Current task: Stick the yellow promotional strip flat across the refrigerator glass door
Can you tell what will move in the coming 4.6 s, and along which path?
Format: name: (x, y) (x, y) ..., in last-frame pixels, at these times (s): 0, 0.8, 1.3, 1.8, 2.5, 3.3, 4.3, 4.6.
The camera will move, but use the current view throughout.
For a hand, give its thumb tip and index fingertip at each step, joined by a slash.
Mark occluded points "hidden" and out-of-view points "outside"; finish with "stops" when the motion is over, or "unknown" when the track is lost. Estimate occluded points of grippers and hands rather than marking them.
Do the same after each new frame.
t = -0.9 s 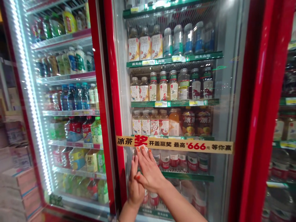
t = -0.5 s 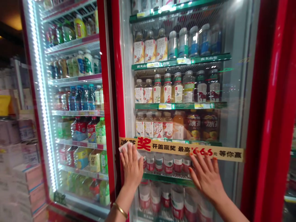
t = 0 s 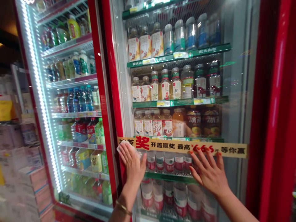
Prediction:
white tissue: (128, 151) (153, 169) (146, 161) (147, 162) (135, 137) (141, 175) (137, 166) (150, 162)
left hand: (149, 156)/(131, 146) (169, 186)/(156, 160) (164, 173)/(150, 151) (164, 174)/(151, 155) (158, 148)/(138, 132) (157, 181)/(146, 167) (156, 170)/(142, 156) (167, 175)/(151, 154)

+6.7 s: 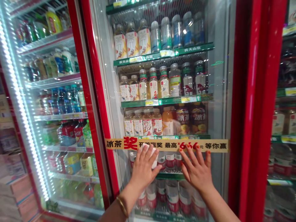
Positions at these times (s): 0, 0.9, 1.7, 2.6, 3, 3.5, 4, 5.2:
white tissue: (148, 155) (165, 151) (159, 130) (129, 161) (133, 157) (133, 160) (136, 159) (130, 149)
left hand: (154, 161)/(153, 148) (172, 157)/(171, 144) (170, 141)/(171, 127) (138, 159)/(134, 148) (139, 157)/(137, 145) (141, 160)/(135, 149) (143, 160)/(140, 147) (145, 152)/(133, 139)
right hand: (180, 162)/(181, 151) (182, 160)/(186, 149) (193, 161)/(201, 150) (187, 163)/(195, 149) (158, 155)/(158, 142) (159, 154)/(159, 141) (159, 154)/(160, 141) (177, 150)/(178, 136)

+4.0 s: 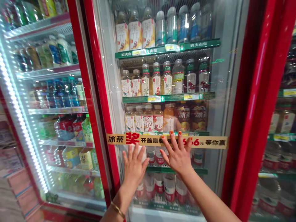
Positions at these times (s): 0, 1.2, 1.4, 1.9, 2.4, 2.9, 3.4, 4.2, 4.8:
white tissue: (138, 154) (132, 143) (148, 160) (150, 154) (152, 155) (153, 150) (168, 140) (203, 132) (223, 103)
left hand: (145, 154)/(142, 142) (147, 146)/(135, 134) (157, 162)/(149, 147) (158, 157)/(152, 143) (162, 158)/(156, 144) (162, 153)/(157, 138) (176, 145)/(170, 130) (149, 140)/(144, 128) (147, 139)/(143, 127)
right hand: (160, 149)/(163, 136) (178, 145)/(180, 132) (178, 146)/(181, 133) (176, 146)/(182, 134) (176, 146)/(182, 134) (177, 146)/(183, 134) (182, 152)/(185, 139) (183, 142)/(197, 125) (184, 118)/(207, 98)

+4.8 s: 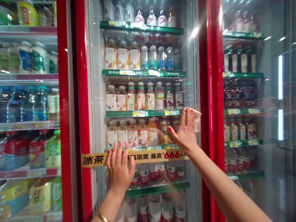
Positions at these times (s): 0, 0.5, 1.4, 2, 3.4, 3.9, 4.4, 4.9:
white tissue: (192, 120) (181, 117) (168, 114) (150, 129) hidden (144, 137) (172, 154) (195, 180)
left hand: (130, 157)/(127, 144) (125, 146)/(121, 133) (125, 147)/(120, 133) (126, 146)/(121, 133) (126, 147)/(114, 135) (126, 147)/(113, 135) (128, 155)/(127, 143) (134, 167)/(133, 154)
right hand: (166, 133)/(181, 116) (162, 133)/(173, 113) (154, 133)/(160, 112) (145, 147)/(139, 126) (101, 127)/(90, 114) (140, 157)/(136, 136) (162, 170)/(168, 151) (176, 187)/(190, 176)

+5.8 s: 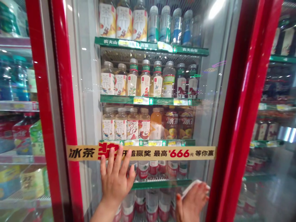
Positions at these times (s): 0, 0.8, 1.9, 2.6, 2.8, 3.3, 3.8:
white tissue: (195, 190) (169, 187) (186, 150) (155, 169) (180, 144) (162, 139) (161, 147)
left hand: (133, 164)/(131, 151) (134, 164)/(131, 151) (118, 174)/(112, 163) stops
right hand: (174, 194)/(193, 184) (157, 196)/(166, 180) (161, 164)/(177, 149) (142, 183)/(150, 162) (156, 159)/(172, 143) (137, 164)/(150, 141) (139, 170)/(152, 148)

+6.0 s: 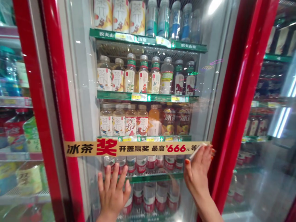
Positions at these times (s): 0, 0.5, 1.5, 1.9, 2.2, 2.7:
white tissue: (200, 152) (185, 146) (130, 144) (148, 135) (134, 165) (157, 177)
left hand: (128, 179)/(126, 169) (116, 185)/(110, 175) (114, 186)/(109, 176) stops
right hand: (180, 161)/(197, 148) (162, 159)/(178, 144) (113, 172)/(119, 144) (126, 159)/(136, 136) (123, 188)/(125, 163) (147, 186)/(154, 168)

